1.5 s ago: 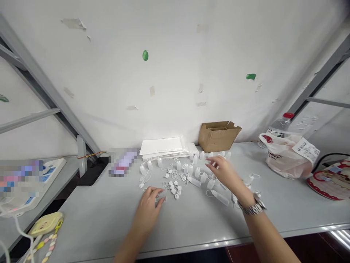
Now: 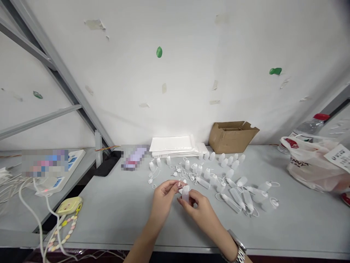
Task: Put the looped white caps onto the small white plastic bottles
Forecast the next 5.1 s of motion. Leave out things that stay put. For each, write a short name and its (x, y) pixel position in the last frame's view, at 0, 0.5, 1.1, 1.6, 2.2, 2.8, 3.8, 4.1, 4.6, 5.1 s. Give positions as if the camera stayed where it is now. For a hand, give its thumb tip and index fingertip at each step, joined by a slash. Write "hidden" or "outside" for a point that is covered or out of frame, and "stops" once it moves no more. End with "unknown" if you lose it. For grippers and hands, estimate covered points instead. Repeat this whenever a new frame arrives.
small translucent plastic bottle: (186, 194) (185, 195) (183, 193) (182, 193) (180, 194) (181, 200) (180, 194) (178, 197) (178, 194) (179, 198)
white nozzle cap with strap: (180, 186) (182, 186) (179, 187) (177, 187) (175, 190) (176, 191) (173, 189) (173, 192) (171, 188) (174, 191)
left hand: (181, 182)/(183, 183) (183, 186)/(184, 183) (178, 185)/(184, 183) (176, 182)/(182, 183) (175, 184)/(181, 183) (177, 188)/(187, 195) (172, 183)/(180, 186) (172, 185)/(179, 187) (169, 184)/(181, 183) (174, 187)/(182, 189)
right hand: (181, 199)/(184, 206) (183, 195)/(185, 200) (186, 195)/(182, 190) (182, 195)/(180, 190) (178, 197)/(176, 199) (184, 195)/(180, 212) (180, 197)/(177, 196) (181, 197)/(178, 207) (181, 198)/(177, 201) (183, 196)/(181, 210)

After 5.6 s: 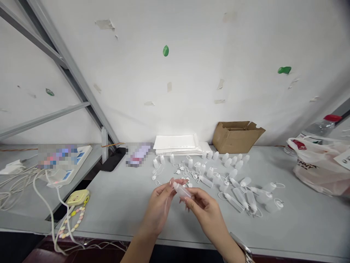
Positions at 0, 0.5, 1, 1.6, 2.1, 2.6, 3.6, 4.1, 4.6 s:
small translucent plastic bottle: (183, 191) (185, 193) (183, 197) (179, 195) (213, 175) (211, 176) (186, 192) stops
white nozzle cap with strap: (176, 186) (180, 185) (178, 187) (174, 185) (210, 166) (208, 169) (179, 186) stops
small white tip cap: hidden hidden hidden hidden hidden (182, 188) (176, 185) (178, 185) (175, 186)
left hand: (175, 181)/(183, 183) (181, 182)/(189, 183) (177, 179)/(187, 185) (172, 180)/(184, 179) (182, 190)/(186, 182) (180, 191)/(187, 189) (181, 187)/(179, 182) (181, 186)/(181, 182) (178, 189)/(177, 182)
right hand: (182, 196)/(181, 193) (184, 195)/(181, 196) (185, 194)/(180, 209) (185, 193)/(179, 209) (217, 178)/(210, 181) (215, 181)/(210, 187) (185, 196)/(187, 197) (188, 203)/(187, 198) (189, 186)/(183, 205)

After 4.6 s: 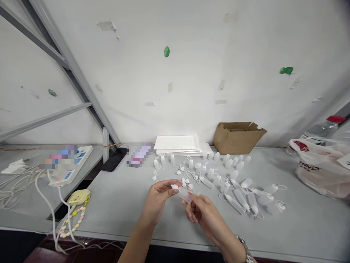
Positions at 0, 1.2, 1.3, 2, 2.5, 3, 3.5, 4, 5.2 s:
small translucent plastic bottle: (185, 194) (186, 191) (186, 193) (185, 195) (184, 194) (180, 204) (177, 208) (184, 201) (191, 204)
white nozzle cap with strap: (179, 189) (181, 188) (180, 188) (179, 190) (178, 188) (173, 196) (170, 204) (178, 195) (183, 199)
small white tip cap: (175, 187) (177, 186) (176, 186) (175, 188) (174, 186) (170, 194) (167, 202) (177, 193) (181, 198)
left hand: (178, 189)/(177, 183) (180, 187)/(180, 183) (180, 188)/(180, 184) (178, 186)/(178, 185) (177, 184)/(177, 183) (172, 173)/(186, 176) (170, 178)/(175, 174) (169, 179)/(173, 174) (176, 189)/(182, 187)
right hand: (189, 187)/(183, 205) (189, 189)/(187, 203) (190, 189)/(184, 207) (183, 201)/(184, 199) (182, 196)/(179, 197) (183, 201)/(180, 214) (179, 207)/(180, 220) (188, 202)/(186, 214) (189, 204)/(192, 218)

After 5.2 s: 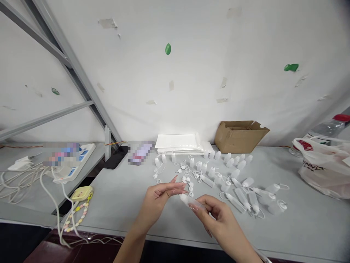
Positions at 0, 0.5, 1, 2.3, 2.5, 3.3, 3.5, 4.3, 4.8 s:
small translucent plastic bottle: (191, 202) (185, 196) (186, 200) (182, 198) (182, 197) (183, 194) (184, 190) (142, 180) (146, 181)
white nozzle cap with strap: (184, 197) (179, 189) (179, 193) (177, 191) (176, 190) (179, 189) (180, 184) (143, 177) (145, 178)
small white tip cap: (182, 196) (178, 187) (177, 191) (175, 189) (175, 188) (177, 187) (179, 182) (143, 176) (145, 176)
left hand: (177, 187)/(183, 185) (171, 178)/(176, 175) (172, 180)/(176, 175) (172, 178)/(176, 173) (171, 178)/(176, 173) (177, 180)/(184, 182) (180, 184)/(183, 176) (146, 179)/(144, 174) (150, 179)/(141, 168)
right hand: (190, 202)/(193, 216) (188, 196)/(185, 206) (186, 201)/(184, 208) (184, 199)/(181, 207) (183, 198)/(182, 208) (186, 195)/(184, 205) (186, 191)/(180, 200) (231, 157)/(230, 156) (231, 159)/(232, 159)

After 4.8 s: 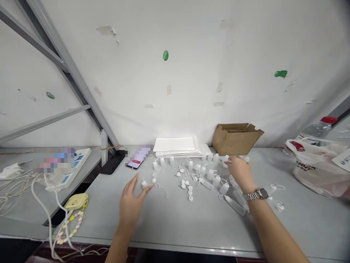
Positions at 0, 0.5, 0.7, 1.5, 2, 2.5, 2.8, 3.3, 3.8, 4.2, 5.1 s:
small translucent plastic bottle: (226, 161) (195, 212) (189, 214) (188, 211) (178, 205) (181, 202) (181, 200) (182, 195) (182, 195) (183, 195) (177, 195)
white nozzle cap with strap: (158, 185) (158, 185) (160, 187) (164, 191) (174, 190) (175, 192) (175, 192) (177, 188) (175, 188) (177, 188) (173, 188)
left hand: (149, 183)/(139, 173) (158, 192)/(162, 185) (157, 191)/(161, 185) (163, 192)/(166, 191) (172, 186)/(174, 187) (174, 187)/(177, 189) (173, 186)/(177, 185) (176, 184)/(183, 186) (173, 183)/(182, 186) (177, 185)/(184, 185) (172, 183)/(181, 191)
right hand: (229, 161)/(229, 162) (194, 215)/(191, 215) (190, 219)/(183, 213) (187, 215)/(183, 207) (180, 209)/(178, 209) (180, 204)/(180, 205) (182, 203)/(181, 198) (185, 200)/(181, 193) (181, 200)/(180, 197) (185, 200)/(180, 196) (178, 195)/(176, 204)

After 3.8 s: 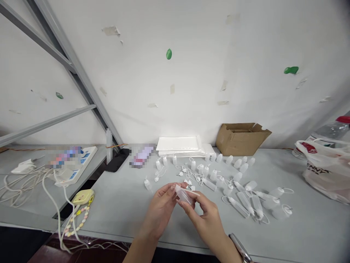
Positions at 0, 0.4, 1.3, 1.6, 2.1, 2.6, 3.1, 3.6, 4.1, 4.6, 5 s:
left hand: (175, 182)/(184, 186) (179, 185)/(186, 184) (174, 182)/(183, 190) (180, 187)/(186, 186) (174, 186)/(181, 183) (173, 184)/(180, 183) (174, 184)/(181, 187) (176, 186)/(183, 184) (179, 185)/(187, 186) (176, 185)/(185, 187) (171, 180)/(188, 195)
right hand: (183, 200)/(182, 196) (187, 200)/(182, 195) (180, 195)/(178, 203) (181, 201)/(179, 197) (183, 200)/(177, 197) (177, 199)/(176, 198) (177, 199)/(177, 199) (184, 201)/(179, 194) (180, 196)/(180, 197) (178, 196)/(179, 205) (187, 189)/(178, 202)

